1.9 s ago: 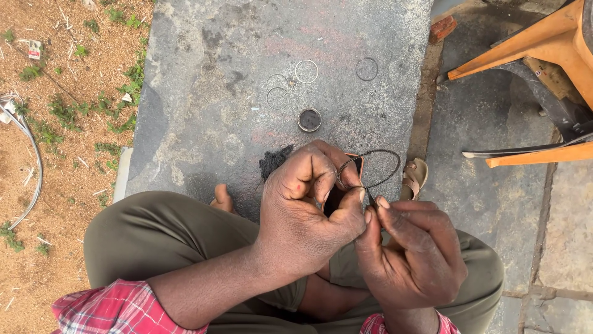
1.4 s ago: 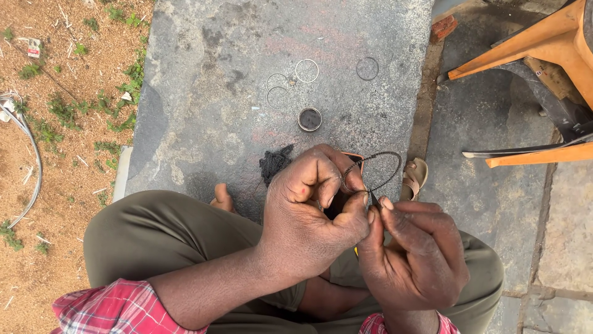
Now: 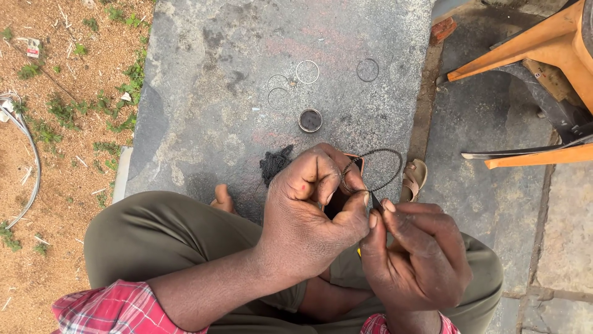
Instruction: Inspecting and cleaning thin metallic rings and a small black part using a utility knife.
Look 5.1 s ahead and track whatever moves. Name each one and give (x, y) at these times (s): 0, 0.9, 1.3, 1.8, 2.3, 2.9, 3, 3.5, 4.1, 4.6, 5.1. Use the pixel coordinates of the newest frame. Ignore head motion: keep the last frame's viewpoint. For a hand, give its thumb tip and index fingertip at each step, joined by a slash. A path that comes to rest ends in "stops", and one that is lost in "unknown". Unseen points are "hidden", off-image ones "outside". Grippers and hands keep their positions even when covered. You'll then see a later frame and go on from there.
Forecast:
dark corrugated metal ring: (372, 171) (411, 274) (424, 291) hidden hidden hidden hidden (389, 192) (383, 195) (386, 195) (381, 188)
yellow utility knife: (361, 248) (393, 246) (403, 245) (410, 251) (411, 253) (418, 234) (413, 230) (379, 261) (373, 261) stops
left hand: (363, 200)/(325, 200) (394, 278)/(337, 261) (410, 294)/(353, 278) outside outside outside outside/(374, 330) (376, 224)/(351, 208) (374, 227)/(341, 215) (376, 222)/(342, 213) (373, 216)/(341, 207)
right hand: (377, 208)/(389, 208) (427, 222)/(448, 222) (424, 222)/(439, 226) (427, 226)/(444, 230) (423, 227)/(439, 232) (419, 232)/(441, 234) (412, 227)/(433, 230) (388, 231)/(407, 231) (387, 224)/(404, 222) (388, 214)/(405, 212) (386, 210)/(403, 212)

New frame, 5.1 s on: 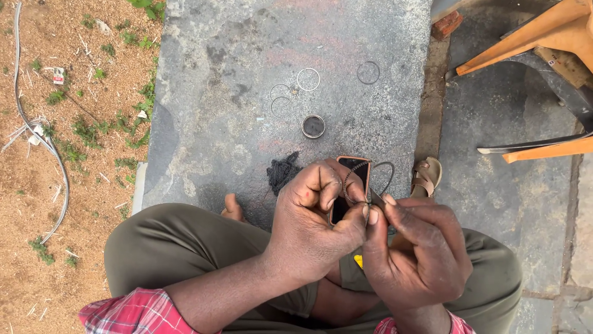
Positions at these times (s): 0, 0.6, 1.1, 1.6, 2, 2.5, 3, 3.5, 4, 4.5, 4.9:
dark corrugated metal ring: (369, 183) (355, 169) (359, 177) (366, 186) (362, 184) (376, 204) (367, 185) (359, 171) (365, 180) (364, 181) (353, 166)
yellow utility knife: (361, 253) (368, 208) (366, 209) (371, 210) (368, 208) (374, 221) (375, 222) (371, 205) (366, 258) (364, 259) (359, 259)
left hand: (364, 211)/(330, 203) (348, 199)/(315, 194) (351, 203)/(317, 203) (358, 210)/(320, 211) (355, 203)/(312, 211) (367, 216)/(322, 232) (358, 210)/(318, 210) (352, 202)/(320, 195) (359, 212)/(325, 206) (359, 210)/(326, 204) (351, 197)/(318, 193)
right hand: (376, 205)/(392, 205) (372, 210)/(383, 209) (370, 212)/(381, 211) (374, 213)/(385, 214) (369, 210)/(381, 212) (374, 224)/(388, 222) (375, 226)/(392, 226) (374, 209)/(384, 211) (375, 203)/(389, 202) (373, 201)/(386, 201) (370, 203)/(382, 200)

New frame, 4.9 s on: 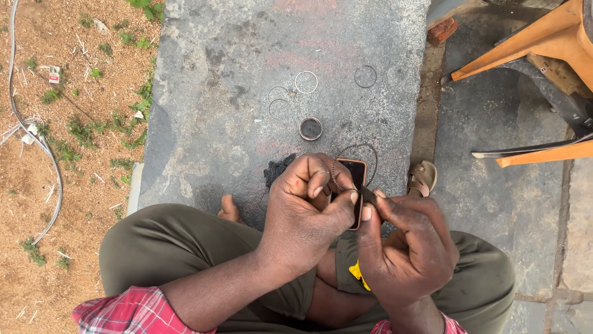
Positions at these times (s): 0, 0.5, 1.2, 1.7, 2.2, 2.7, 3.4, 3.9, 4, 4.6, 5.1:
dark corrugated metal ring: (354, 168) (353, 167) (357, 170) (360, 175) (361, 180) (359, 169) (380, 184) (362, 169) (359, 165) (360, 171) (359, 174)
yellow utility knife: (359, 260) (358, 262) (360, 264) (359, 259) (362, 256) (373, 238) (401, 262) (379, 242) (376, 237) (367, 206) (358, 251)
left hand: (351, 199)/(319, 194) (351, 199)/(320, 195) (349, 201)/(315, 194) (355, 211)/(321, 201) (356, 211)/(326, 203) (349, 202)/(316, 191) (365, 211)/(335, 195) (354, 196)/(323, 184) (351, 192)/(320, 181) (354, 201)/(322, 193) (354, 206)/(321, 196)
right hand: (370, 205)/(382, 202) (369, 207)/(381, 204) (374, 213)/(388, 213) (371, 207)/(386, 206) (374, 198)/(386, 199) (375, 196)/(374, 187) (394, 198)/(389, 196) (386, 201)/(388, 186) (380, 199)/(407, 163) (366, 208)/(384, 213) (370, 208)/(386, 207)

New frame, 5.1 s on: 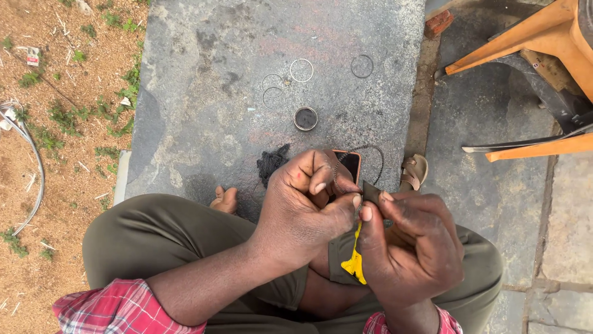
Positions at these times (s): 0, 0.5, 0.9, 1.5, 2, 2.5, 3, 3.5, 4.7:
dark corrugated metal ring: (359, 169) (357, 166) (358, 171) (350, 155) (343, 179) (355, 219) (356, 190) (354, 177) (353, 164)
yellow utility knife: (357, 247) (358, 252) (362, 255) (364, 260) (379, 252) (384, 254) (385, 243) (370, 241) (380, 241)
left hand: (354, 201)/(321, 191) (352, 199)/(320, 187) (357, 202)/(321, 190) (342, 188)/(303, 177) (322, 210)/(301, 189) (327, 245)/(315, 204) (336, 222)/(313, 195) (340, 210)/(314, 181) (346, 195)/(314, 180)
right hand: (370, 204)/(386, 203) (368, 206)/(385, 207) (371, 201)/(386, 201) (378, 214)/(398, 215) (391, 218)/(417, 217) (400, 217)/(425, 212) (394, 221)/(398, 213) (381, 222)/(372, 215) (369, 208)/(390, 206)

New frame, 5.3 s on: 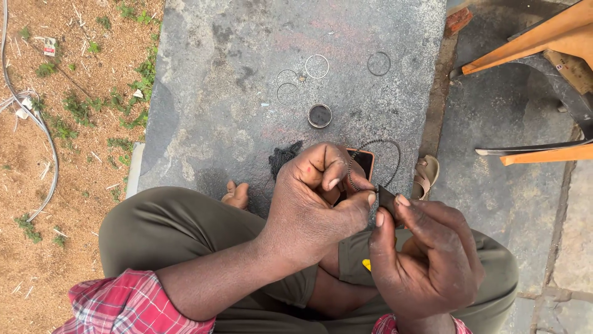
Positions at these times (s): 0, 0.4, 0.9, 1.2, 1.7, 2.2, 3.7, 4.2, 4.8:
dark corrugated metal ring: (373, 166) (374, 159) (376, 159) (379, 162) (377, 162) (377, 149) (384, 164) (372, 160) (363, 145)
yellow utility knife: (369, 259) (367, 243) (365, 237) (365, 239) (366, 239) (370, 254) (369, 253) (366, 253) (379, 237)
left hand: (369, 198)/(334, 188) (366, 187)/(339, 183) (366, 187)/(340, 180) (367, 190)/(341, 183) (367, 190)/(338, 184) (362, 180)/(327, 175) (371, 195)/(339, 186) (368, 193)/(340, 184) (351, 174)/(320, 168)
right hand: (383, 206)/(406, 206) (383, 192)/(401, 188) (385, 192)/(405, 188) (387, 191)/(407, 185) (386, 190)/(406, 185) (388, 202)/(407, 199) (391, 204)/(412, 205) (382, 201)/(398, 200) (383, 190)/(391, 174)

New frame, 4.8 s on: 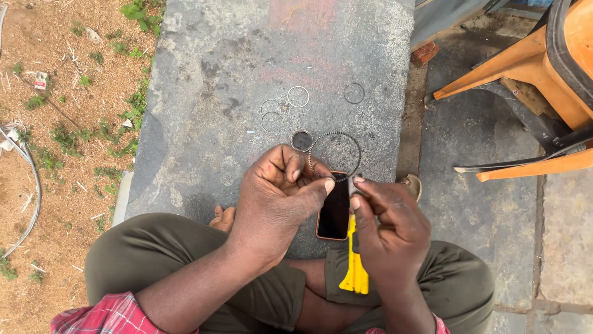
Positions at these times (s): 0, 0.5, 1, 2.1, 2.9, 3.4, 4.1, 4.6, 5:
dark corrugated metal ring: (335, 157) (368, 184) (355, 178) (356, 184) (358, 189) (355, 185) (358, 187) (356, 185) (356, 179)
yellow utility knife: (355, 243) (380, 253) (376, 250) (366, 245) (351, 259) (353, 263) (352, 266) (366, 284) (359, 275)
left hand: (325, 184)/(295, 179) (347, 209)/(321, 192) (343, 203)/(318, 190) (345, 210)/(317, 199) (346, 213)/(318, 212) (345, 212)/(318, 202) (347, 214)/(317, 209) (345, 214)/(320, 206) (342, 206)/(317, 196)
right hand: (357, 199)/(363, 184) (379, 200)/(374, 194) (369, 201)/(369, 191) (356, 222)/(372, 219) (355, 218)/(372, 215) (357, 218)/(373, 212) (357, 218)/(373, 220) (358, 222)/(368, 218) (361, 223)/(376, 216)

